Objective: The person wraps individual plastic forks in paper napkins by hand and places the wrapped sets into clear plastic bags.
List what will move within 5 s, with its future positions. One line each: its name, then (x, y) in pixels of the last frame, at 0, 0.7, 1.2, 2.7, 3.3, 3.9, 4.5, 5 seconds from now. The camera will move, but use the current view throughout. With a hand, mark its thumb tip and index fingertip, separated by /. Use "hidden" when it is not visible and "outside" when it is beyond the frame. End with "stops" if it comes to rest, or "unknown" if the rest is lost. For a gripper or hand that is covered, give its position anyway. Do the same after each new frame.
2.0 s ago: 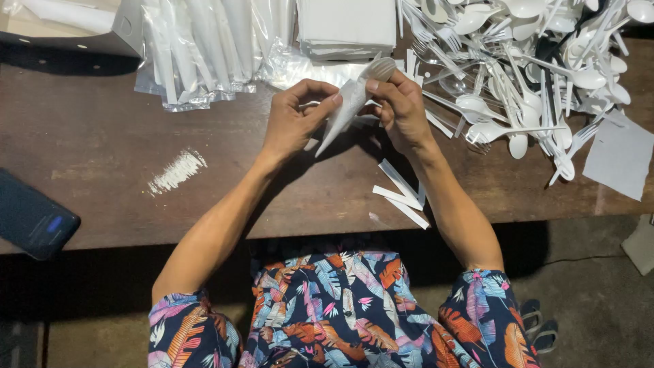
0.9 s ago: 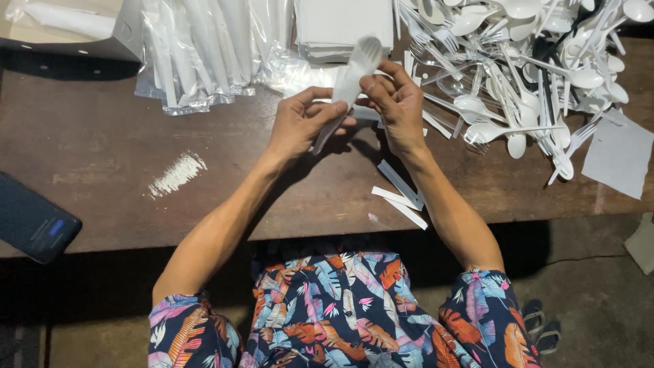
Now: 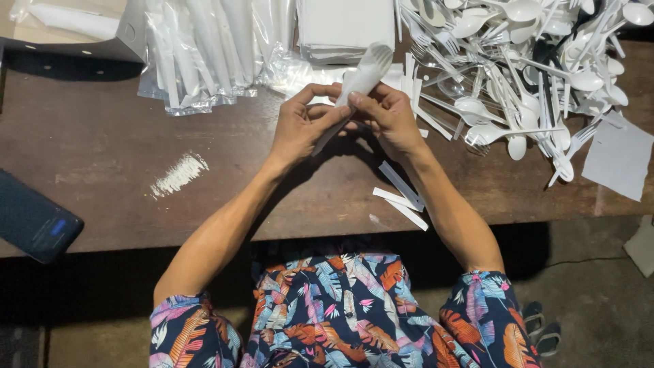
napkin-wrapped cutlery set: (355, 90) (353, 89) (404, 61) (368, 88) (383, 69) (411, 62) (410, 63) (402, 64)
clear plastic bag: hidden hidden hidden (331, 85) (331, 85) (331, 85) (365, 90) (340, 69)
left hand: (349, 111)/(345, 99) (350, 111)/(339, 94) (359, 133)/(355, 109) (356, 123)/(359, 109) (354, 125)/(355, 102) (326, 114)/(346, 100) (338, 101)/(340, 101) (343, 82)/(323, 72)
right hand: (354, 99)/(348, 87) (351, 92)/(351, 84) (410, 58)/(403, 50) (379, 86)/(385, 60) (381, 76)/(377, 65) (409, 61)/(409, 56) (406, 64)/(405, 59) (401, 67)/(400, 55)

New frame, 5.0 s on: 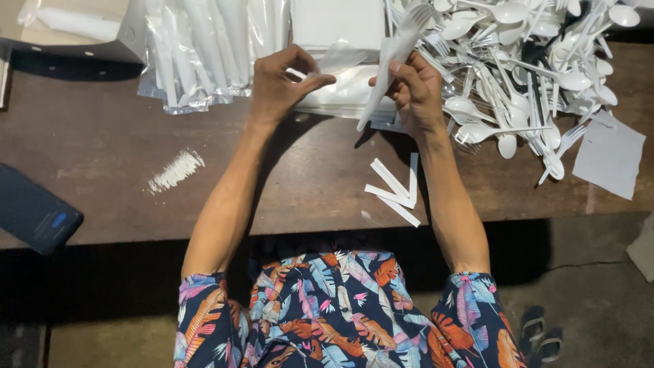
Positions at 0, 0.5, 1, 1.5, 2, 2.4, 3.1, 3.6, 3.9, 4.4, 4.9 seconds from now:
napkin-wrapped cutlery set: (391, 63) (373, 79) (364, 80) (378, 82) (368, 94) (390, 67) (411, 52) (383, 63) (371, 67) (367, 73) (355, 80)
clear plastic bag: (329, 67) (327, 82) (321, 95) (311, 96) (305, 106) (302, 105) (304, 105) (310, 104) (316, 96) stops
left hand: (335, 81)/(315, 71) (323, 76)/(333, 78) (321, 69)/(325, 73) (324, 80)/(327, 76) (329, 86)/(333, 85) (318, 81)/(320, 74) (326, 83)/(321, 74) (338, 96)/(328, 59) (339, 100)/(331, 59) (340, 106)/(330, 88) (335, 99)/(334, 81)
right hand: (390, 66)/(389, 55) (371, 89)/(363, 69) (363, 88)/(358, 77) (380, 99)/(375, 83) (369, 118)/(359, 103) (390, 76)/(388, 62) (416, 63)/(420, 40) (392, 66)/(398, 53) (375, 78)/(376, 79) (372, 83)/(380, 68) (395, 70)/(402, 61)

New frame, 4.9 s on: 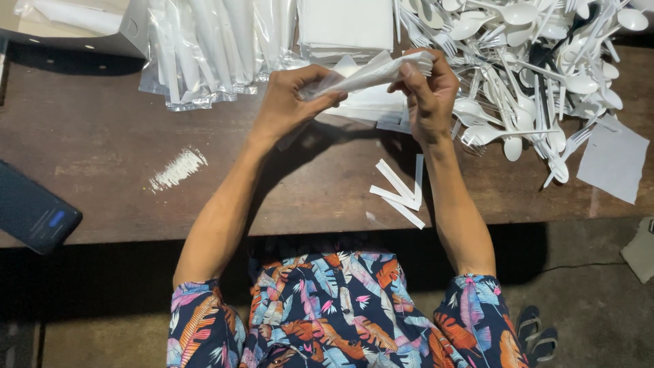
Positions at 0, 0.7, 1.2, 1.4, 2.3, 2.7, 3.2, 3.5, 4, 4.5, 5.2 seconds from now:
napkin-wrapped cutlery set: (363, 80) (336, 90) (326, 96) (328, 96) (333, 100) (358, 85) (358, 73) (367, 76) (368, 76) (365, 76) (361, 73)
clear plastic bag: (322, 98) (326, 93) (326, 95) (328, 95) (336, 98) (358, 83) (358, 69) (364, 71) (365, 71) (364, 71) (360, 68)
left hand: (343, 98)/(342, 80) (346, 101)/(340, 77) (346, 104)/(343, 79) (344, 103)/(340, 78) (354, 115)/(348, 90) (331, 109)/(329, 98) (338, 89)/(335, 70) (340, 85)/(337, 81) (340, 85)/(337, 82) (339, 78)/(337, 71) (334, 68)/(331, 69)
right hand: (404, 70)/(411, 61) (390, 74)/(393, 70) (361, 93)/(363, 92) (361, 94)/(362, 92) (357, 107)/(360, 80) (396, 71)/(400, 64) (409, 63)/(413, 55) (430, 60)/(415, 56) (432, 70)/(419, 45) (403, 64)/(404, 60) (429, 115)/(431, 113)

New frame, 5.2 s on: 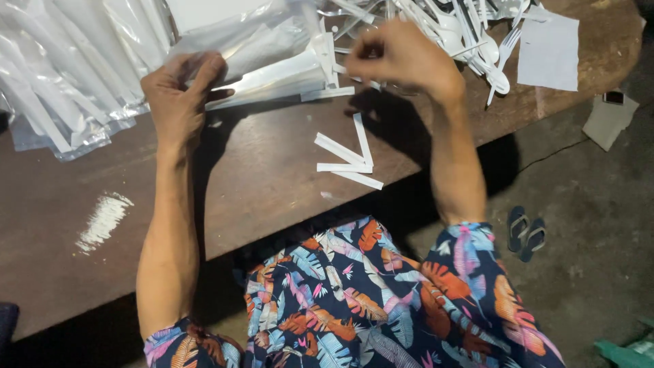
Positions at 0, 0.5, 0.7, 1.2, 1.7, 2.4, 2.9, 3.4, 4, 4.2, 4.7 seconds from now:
napkin-wrapped cutlery set: (253, 51) (260, 55) (259, 56) (260, 58) (270, 60) (277, 67) (278, 63) (280, 60) (252, 25) (247, 23) (271, 39)
clear plastic bag: (250, 46) (257, 50) (255, 50) (255, 50) (263, 55) (275, 62) (276, 57) (275, 52) (249, 20) (243, 19) (263, 30)
paper-wrapped toothpick: (363, 139) (363, 118) (367, 58) (358, 11) (302, 20) (276, 41) (273, 39) (268, 40) (230, 18) (224, 18) (248, 43)
left hand: (220, 57)/(219, 58) (229, 65)/(226, 63) (224, 66)/(224, 63) (223, 69)/(223, 62) (229, 75)/(231, 68) (246, 83)/(247, 81) (244, 80)/(245, 79) (245, 77)/(253, 73) (224, 66)/(225, 58) (228, 70)/(231, 63) (258, 86)/(245, 58)
right hand: (345, 74)/(348, 70) (354, 102)/(343, 92) (372, 39)/(377, 27) (386, 6)/outside (327, 23)/(332, 11) (306, 38)/(304, 31) (308, 29)/(299, 24) (297, 16)/(279, 7) outside (257, 20)/outside (266, 32)/(268, 3)

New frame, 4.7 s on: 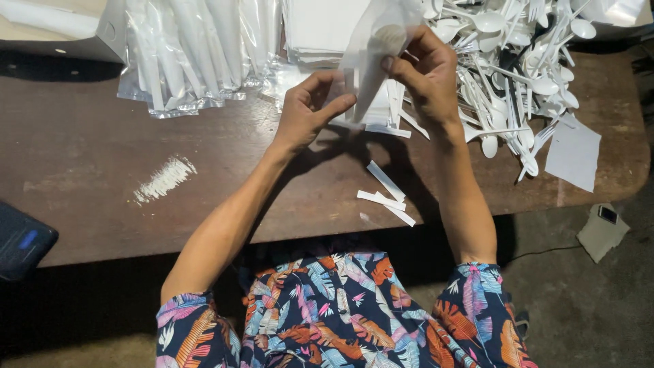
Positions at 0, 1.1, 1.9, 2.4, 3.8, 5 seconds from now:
napkin-wrapped cutlery set: (375, 70) (277, 32) (248, 25) (248, 25) hidden hidden
clear plastic bag: (372, 61) (276, 28) (248, 25) (248, 25) hidden hidden
white paper napkin: (322, 22) (322, 22) (322, 22) (333, 18) (320, 172) (321, 174)
left hand: (353, 102)/(349, 78) (265, 46)/(273, 52) (230, 42)/(216, 34) (302, 58)/(309, 40) (314, 196)/(314, 153) (436, 127)/(452, 110)
right hand: (383, 63)/(391, 43) (287, 40)/(288, 40) (314, 41)/(313, 21) (357, 55)/(352, 42) (333, 185)/(329, 156) (483, 139)/(485, 128)

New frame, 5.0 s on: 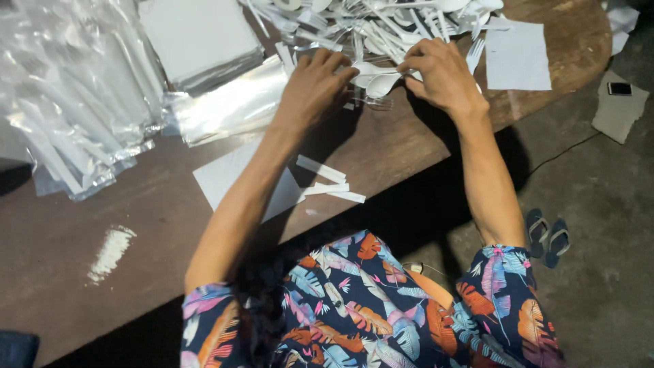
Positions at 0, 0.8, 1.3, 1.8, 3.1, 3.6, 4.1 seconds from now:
white plastic spoon: (393, 79) (389, 22) (246, 45) (219, 87) (189, 128) (218, 184) (227, 186)
white plastic fork: hidden (318, 27) (254, 47) (229, 86) (201, 124) (228, 181) (237, 183)
left hand: (346, 92)/(354, 69) (320, 36)/(320, 20) (235, 41)/(232, 33) (212, 84)/(190, 76) (177, 119)/(166, 114) (205, 171)/(200, 166) (204, 175)/(202, 164)
right hand: (405, 83)/(401, 71) (386, 32)/(392, 19) (264, 46)/(259, 39) (251, 88)/(244, 90) (249, 129)/(229, 116) (263, 193)/(270, 186) (263, 150)/(266, 129)

